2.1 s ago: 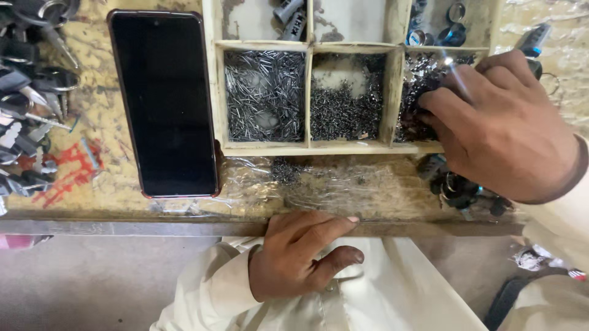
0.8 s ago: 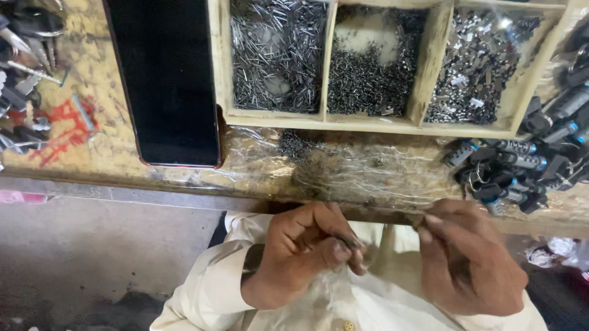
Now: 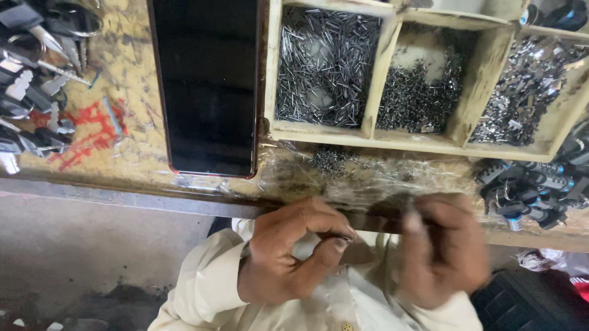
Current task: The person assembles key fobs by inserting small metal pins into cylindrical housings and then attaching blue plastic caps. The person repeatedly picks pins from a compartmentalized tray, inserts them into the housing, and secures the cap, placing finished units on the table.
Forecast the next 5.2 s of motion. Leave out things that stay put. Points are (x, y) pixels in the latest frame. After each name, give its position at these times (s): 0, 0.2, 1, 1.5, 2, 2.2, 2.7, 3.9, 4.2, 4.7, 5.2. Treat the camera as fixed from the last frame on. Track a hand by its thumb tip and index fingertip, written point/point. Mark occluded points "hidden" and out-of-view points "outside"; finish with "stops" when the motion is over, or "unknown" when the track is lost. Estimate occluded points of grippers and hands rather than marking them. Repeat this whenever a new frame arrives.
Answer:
stack of small metal lock wafers: (342, 237) (365, 242) (399, 243) (356, 222) (360, 212) (357, 207) (379, 225) (400, 242) (397, 236) (385, 235) (366, 243)
left hand: (339, 238)/(343, 230) (362, 253)/(363, 241) (388, 248)/(386, 242) (349, 227)/(355, 215) (359, 223)/(359, 213) (354, 217)/(354, 208) (373, 230)/(373, 226) (395, 250)/(393, 244) (393, 244)/(389, 233) (372, 240)/(380, 231) (362, 246)/(365, 237)
right hand: (417, 207)/(425, 199) (429, 254)/(435, 240) (410, 243)/(413, 235) (377, 169)/(354, 135) (374, 121)/(366, 102) (344, 100)/(351, 91) (379, 241)/(413, 231) (383, 250)/(404, 231) (388, 239)/(401, 228) (428, 220)/(450, 203) (399, 222)/(402, 205)

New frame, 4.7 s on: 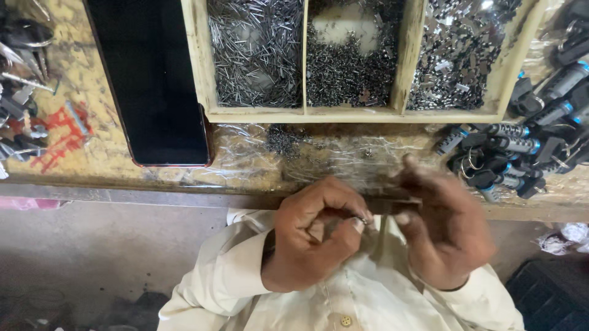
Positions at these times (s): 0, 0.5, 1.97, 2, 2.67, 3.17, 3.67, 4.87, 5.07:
stack of small metal lock wafers: (363, 220) (340, 228) (373, 235) (372, 232) (353, 210) (360, 196) (361, 193) (354, 238) hidden
grey cylindrical lock housing: hidden hidden hidden hidden hidden hidden hidden (373, 244) (367, 231)
left hand: (351, 226)/(357, 216) (336, 231)/(338, 221) (364, 239)/(363, 228) (364, 237)/(364, 226) (346, 215)/(349, 207) (355, 205)/(356, 195) (353, 201)/(356, 192) (347, 248)/(339, 242) (355, 241)/(346, 231)
right hand: (411, 204)/(430, 183) (385, 209)/(383, 189) (378, 236)/(386, 227) (377, 236)/(387, 224) (403, 128)/(412, 114) outside outside (393, 249)/(375, 217) (389, 236)/(387, 219)

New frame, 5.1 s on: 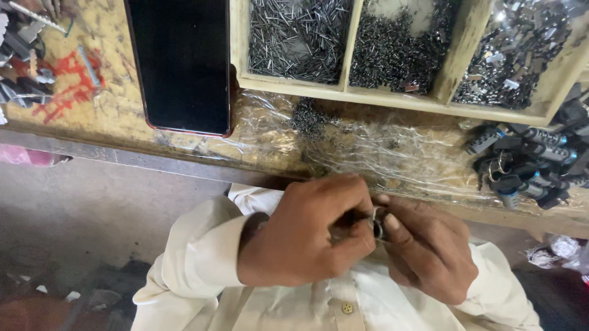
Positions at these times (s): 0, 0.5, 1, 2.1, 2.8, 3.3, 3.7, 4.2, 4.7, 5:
grey cylindrical lock housing: (379, 225) (369, 260) (399, 211) (377, 199) (364, 196) (358, 194) (368, 209) (361, 256) (358, 245) (358, 232)
blue lock cap: hidden hidden hidden (434, 205) (398, 203) (392, 204) (376, 217) (374, 267) (364, 245) (366, 235)
left hand: (370, 235)/(362, 223) (368, 243)/(373, 232) (388, 232)/(391, 224) (371, 210)/(379, 199) (369, 204)/(366, 199) (359, 205)/(355, 200) (363, 213)/(367, 203) (352, 275)/(365, 246) (371, 256)/(379, 236) (359, 245)/(375, 228)
right hand: (397, 233)/(400, 215) (538, 103)/(552, 49) outside (452, 207)/(440, 178) (413, 208)/(409, 186) (400, 219)/(407, 194) (381, 227)/(398, 206) (397, 281)/(408, 275) outside outside

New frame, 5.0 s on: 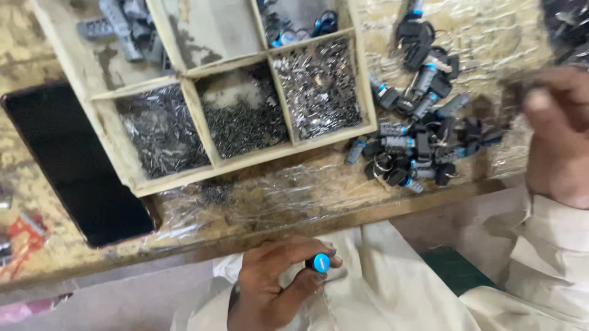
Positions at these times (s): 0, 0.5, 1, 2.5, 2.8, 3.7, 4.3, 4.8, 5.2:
grey cylindrical lock housing: (313, 263) (298, 242) hidden hidden hidden hidden hidden hidden hidden
blue lock cap: (321, 263) (305, 238) hidden hidden hidden hidden hidden hidden hidden
black-headed key on a ring: (517, 99) (373, 233) (327, 233) hidden hidden hidden hidden hidden hidden
stack of small metal lock wafers: hidden hidden hidden hidden (293, 256) (304, 251) (328, 234) (335, 238) (297, 244)
left hand: (320, 274)/(325, 253) (307, 247)/(299, 219) (304, 260)/(289, 231) (332, 302)/(328, 280) (287, 263)/(291, 265) (301, 260)/(301, 248) (318, 242)/(317, 235) (324, 248)/(326, 240) (302, 250)/(294, 239)
right hand: (499, 113)/(508, 100) (375, 231)/(375, 221) (351, 247)/(333, 236) (363, 278)/(363, 276) (354, 194)/(355, 188) (356, 228)/(349, 221) (349, 235)/(345, 226) (353, 235)/(350, 227) (247, 183)/(233, 167)

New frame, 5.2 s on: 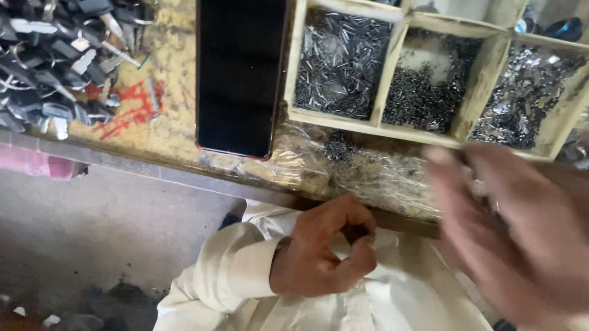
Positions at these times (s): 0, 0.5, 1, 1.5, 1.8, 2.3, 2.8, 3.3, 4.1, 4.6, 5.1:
stack of small metal lock wafers: (371, 237) (374, 216) (370, 208) (372, 205) (379, 205) (385, 220) (398, 238) (397, 239) (396, 239) (389, 229) (396, 229)
left hand: (373, 244)/(371, 231) (367, 227)/(365, 217) (359, 209)/(364, 198) (368, 207)/(366, 201) (374, 207)/(373, 201) (376, 222)/(379, 215) (390, 243)/(389, 236) (387, 244)/(390, 234) (386, 246)/(391, 236) (381, 230)/(385, 223) (383, 233)/(392, 225)
right hand: (404, 165)/(402, 143) (373, 118)/(362, 100) (388, 173)/(370, 141) (358, 106)/(352, 89) (379, 97)/(379, 90) (417, 230)/(421, 227) (392, 249)/(417, 242) (395, 251)/(421, 236) (406, 246)/(410, 242) (405, 210)/(417, 188) outside

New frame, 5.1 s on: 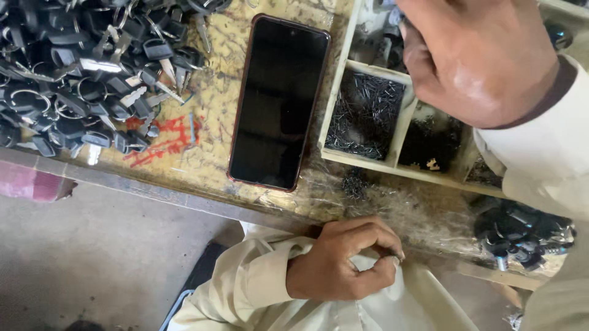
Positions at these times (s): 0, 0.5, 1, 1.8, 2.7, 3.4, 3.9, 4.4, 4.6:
stack of small metal lock wafers: (398, 258) (393, 296) (400, 283) hidden hidden hidden hidden hidden hidden
grey cylindrical lock housing: hidden (398, 276) (398, 292) hidden (382, 263) (401, 266) (385, 309) (378, 272) (387, 266)
blue lock cap: hidden hidden hidden hidden (430, 256) (404, 273) (396, 318) (387, 275) (396, 269)
black-headed key on a ring: hidden hidden hidden hidden hidden hidden hidden (556, 150) outside
left hand: (386, 262)/(394, 254) (381, 291)/(386, 285) (393, 288)/(390, 284) (419, 319)/(419, 288) (380, 275)/(380, 269) (384, 268)/(396, 261) (389, 328)/(400, 300) (384, 280)/(388, 266) (393, 275)/(400, 259)
right hand: (424, 48)/(395, 12) (404, 290)/(416, 276) (408, 298)/(420, 289) (401, 292)/(418, 266) (447, 251)/(435, 233) (404, 284)/(419, 266) (399, 312)/(409, 313) (557, 193)/(580, 183) (559, 226)/(543, 224)

